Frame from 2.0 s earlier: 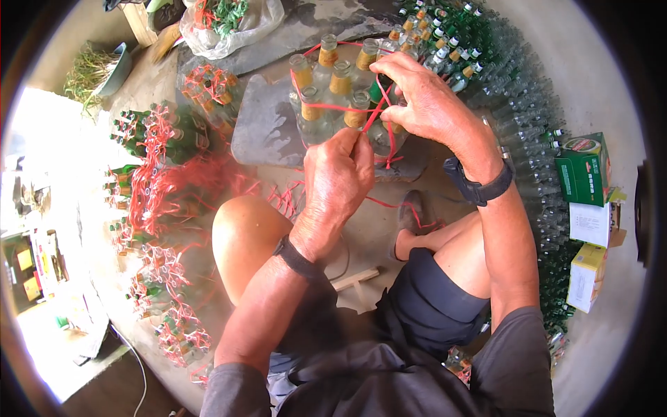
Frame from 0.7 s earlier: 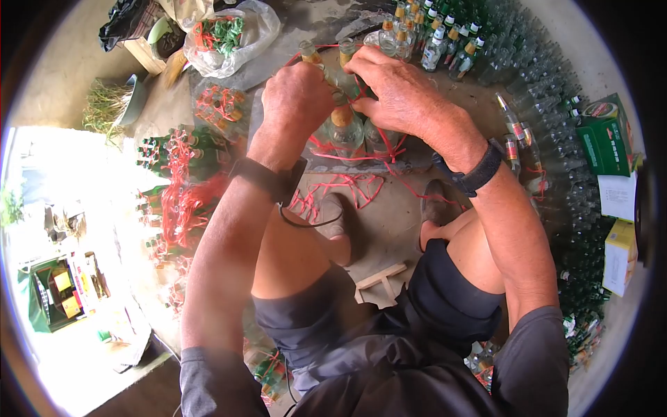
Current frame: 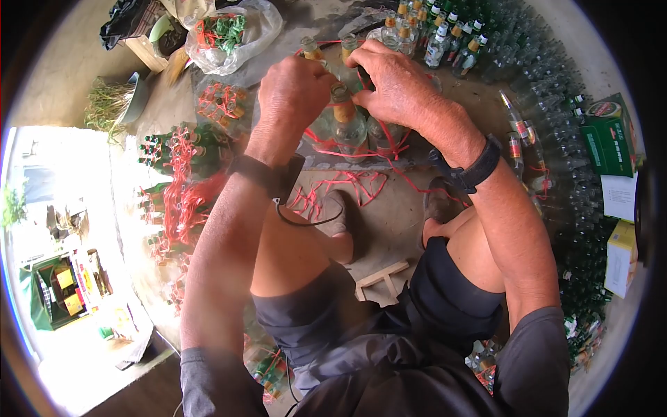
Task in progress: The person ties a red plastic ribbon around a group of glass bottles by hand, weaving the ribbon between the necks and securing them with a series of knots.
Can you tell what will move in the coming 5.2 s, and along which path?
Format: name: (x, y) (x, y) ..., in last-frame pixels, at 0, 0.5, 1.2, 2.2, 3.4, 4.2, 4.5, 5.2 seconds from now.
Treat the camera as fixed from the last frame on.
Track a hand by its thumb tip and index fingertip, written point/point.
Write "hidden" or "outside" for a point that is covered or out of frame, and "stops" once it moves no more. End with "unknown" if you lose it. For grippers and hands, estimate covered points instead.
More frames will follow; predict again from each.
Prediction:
red plastic ribbon: (352, 96) (348, 99) (347, 99) (320, 112) (320, 106) (320, 102) (318, 102) (325, 100)
bundle of glass bottles: (345, 99) (347, 103) (345, 104) (333, 102) (316, 112) (318, 107) (314, 107) (325, 102)
left hand: (328, 79)/(324, 77) (325, 96)/(308, 88) (321, 101)/(313, 100) (325, 117)/(327, 114) (324, 106)/(336, 123) (322, 102)/(339, 126) (326, 103)/(341, 127) (327, 105)/(339, 126)
right hand: (362, 90)/(354, 67) (360, 91)/(352, 63) (356, 92)/(351, 64) (356, 93)/(350, 61) (337, 89)/(323, 100) (337, 99)/(326, 96) (331, 96)/(320, 95) (333, 68)/(328, 64)

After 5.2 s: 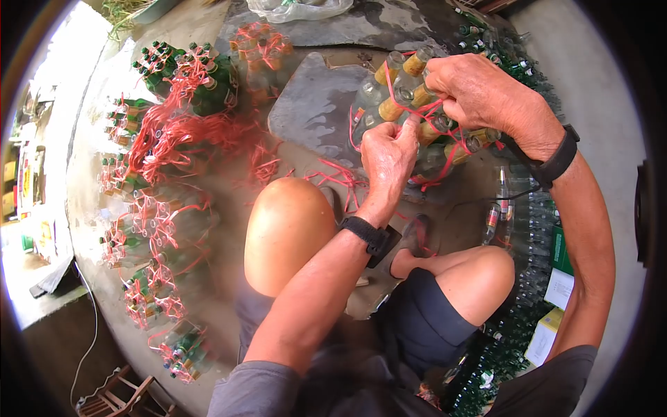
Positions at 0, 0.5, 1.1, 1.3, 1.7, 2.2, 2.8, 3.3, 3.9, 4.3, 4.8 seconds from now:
left hand: (414, 119)/(407, 141) (417, 121)/(411, 140) (421, 122)/(416, 127) (424, 121)/(420, 126) (425, 122)/(425, 129) (416, 120)/(417, 123) (409, 129)/(410, 135) (401, 137)/(402, 141) (398, 139)/(398, 141) (394, 140)/(393, 142) (407, 107)/(398, 107)
right hand: (452, 98)/(451, 92) (447, 102)/(458, 97) (453, 90)/(460, 82) (452, 86)/(458, 79) (448, 78)/(449, 71) (435, 75)/(430, 73) (434, 76)/(427, 76) (441, 86)/(427, 81) (428, 120)/(436, 75) (436, 114)/(436, 80) (429, 120)/(434, 80)

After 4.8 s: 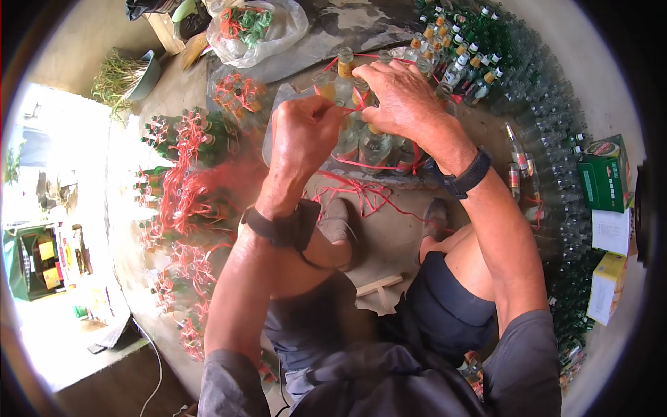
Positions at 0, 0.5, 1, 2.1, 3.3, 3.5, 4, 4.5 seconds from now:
red plastic ribbon: (352, 108) (351, 105) (348, 109) (337, 117) (341, 118) (342, 119) (365, 128) (346, 127)
bundle of glass bottles: (363, 113) (363, 109) (361, 111) (365, 116) (381, 110) (380, 109) (370, 104) (371, 103)
left hand: (336, 107)/(333, 110) (324, 89)/(325, 89) (324, 101)/(323, 99) (336, 119)/(334, 115) (335, 123)/(338, 120) (339, 125)/(342, 123) (365, 133)/(369, 131) (353, 131)/(354, 130)
right hand: (372, 108)/(362, 71) (373, 94)/(364, 79) (375, 97)/(363, 79) (385, 102)/(356, 76) (423, 116)/(436, 95) (422, 111)/(433, 96) (418, 84)/(416, 64) (355, 118)/(359, 119)

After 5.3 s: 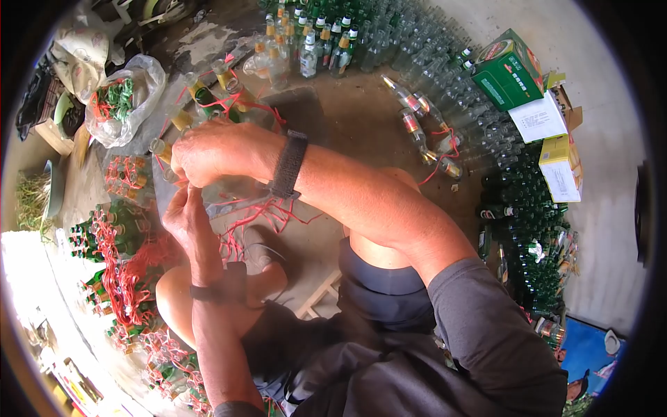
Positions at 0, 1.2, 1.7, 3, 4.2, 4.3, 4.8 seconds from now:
red plastic ribbon: (183, 180) (192, 175) (191, 176) (195, 171) (197, 166) stops
bundle of glass bottles: (214, 130) (197, 144) (192, 156) (187, 163) stops
left hand: (194, 178)/(199, 181) (193, 176)/(206, 185) (196, 177)/(207, 183) (203, 168)/(212, 163) (199, 173)/(208, 169) stops
right hand: (199, 181)/(191, 174) (197, 169)/(196, 165) (197, 164)/(192, 159) (188, 168)/(187, 156) (189, 145)/(183, 137) (188, 142)/(183, 131) (190, 126)/(188, 108)

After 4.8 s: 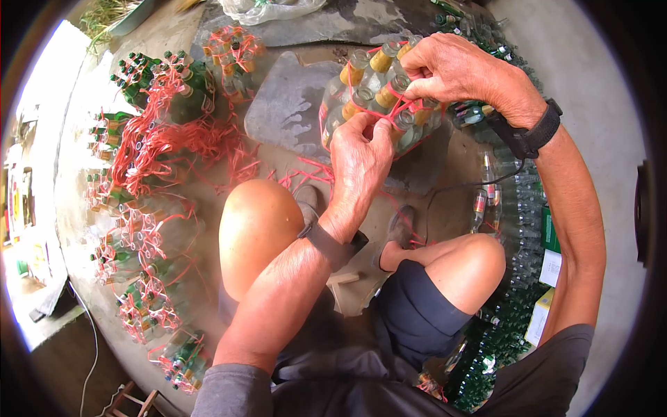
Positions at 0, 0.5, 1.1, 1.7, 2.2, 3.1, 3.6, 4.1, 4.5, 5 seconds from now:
red plastic ribbon: (391, 116) (389, 111) (383, 114) (368, 118) (359, 120) (368, 115) (381, 110) (366, 103) stops
bundle of glass bottles: (382, 102) (382, 102) (383, 104) (384, 104) (389, 105) (391, 106) (394, 104) (393, 101) (392, 101) (404, 102)
left hand: (384, 123)/(382, 125) (389, 123)/(391, 126) (374, 118)/(377, 125) (356, 124)/(354, 129) (343, 126)/(339, 128) (353, 114)/(345, 115) (370, 103)/(360, 106) (360, 79)/(356, 77) (348, 86)/(343, 82) (349, 83)/(344, 82)
right hand: (421, 86)/(433, 73) (409, 71)/(414, 68) (399, 69)/(392, 67) (387, 122)/(404, 73) (391, 108)/(405, 84) (386, 116)/(402, 74) (386, 117)/(399, 77) (393, 113)/(400, 85) (392, 115)/(401, 87) (389, 126)/(412, 115)

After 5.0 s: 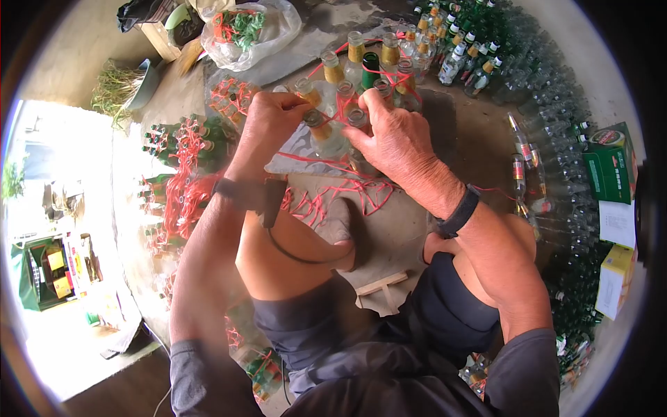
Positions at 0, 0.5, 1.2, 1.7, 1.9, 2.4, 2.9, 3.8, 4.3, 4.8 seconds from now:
red plastic ribbon: (331, 118) (350, 121) (348, 128) (345, 135) (345, 135) (344, 131) (339, 129) (341, 129) (343, 127) (347, 124)
bundle of glass bottles: (354, 102) (352, 100) (346, 103) (346, 106) (346, 106) (340, 107) (337, 109) (331, 110) stops
left hand: (306, 105)/(306, 105) (325, 123)/(324, 123) (341, 131)/(340, 133) (342, 140)/(340, 141) (340, 139)/(342, 139) (339, 135)/(343, 139) (337, 132)/(341, 144) (340, 129)/(349, 150) (341, 131)/(347, 140) (346, 134)/(350, 141)
right hand: (348, 130)/(367, 110) (376, 119)/(381, 98) (386, 111)/(377, 86) (386, 111)/(379, 87) (385, 111)/(378, 86) (378, 105)/(366, 90) (357, 115)/(343, 118) (357, 118)/(347, 119) (349, 108)/(343, 107) (357, 107)/(350, 104)

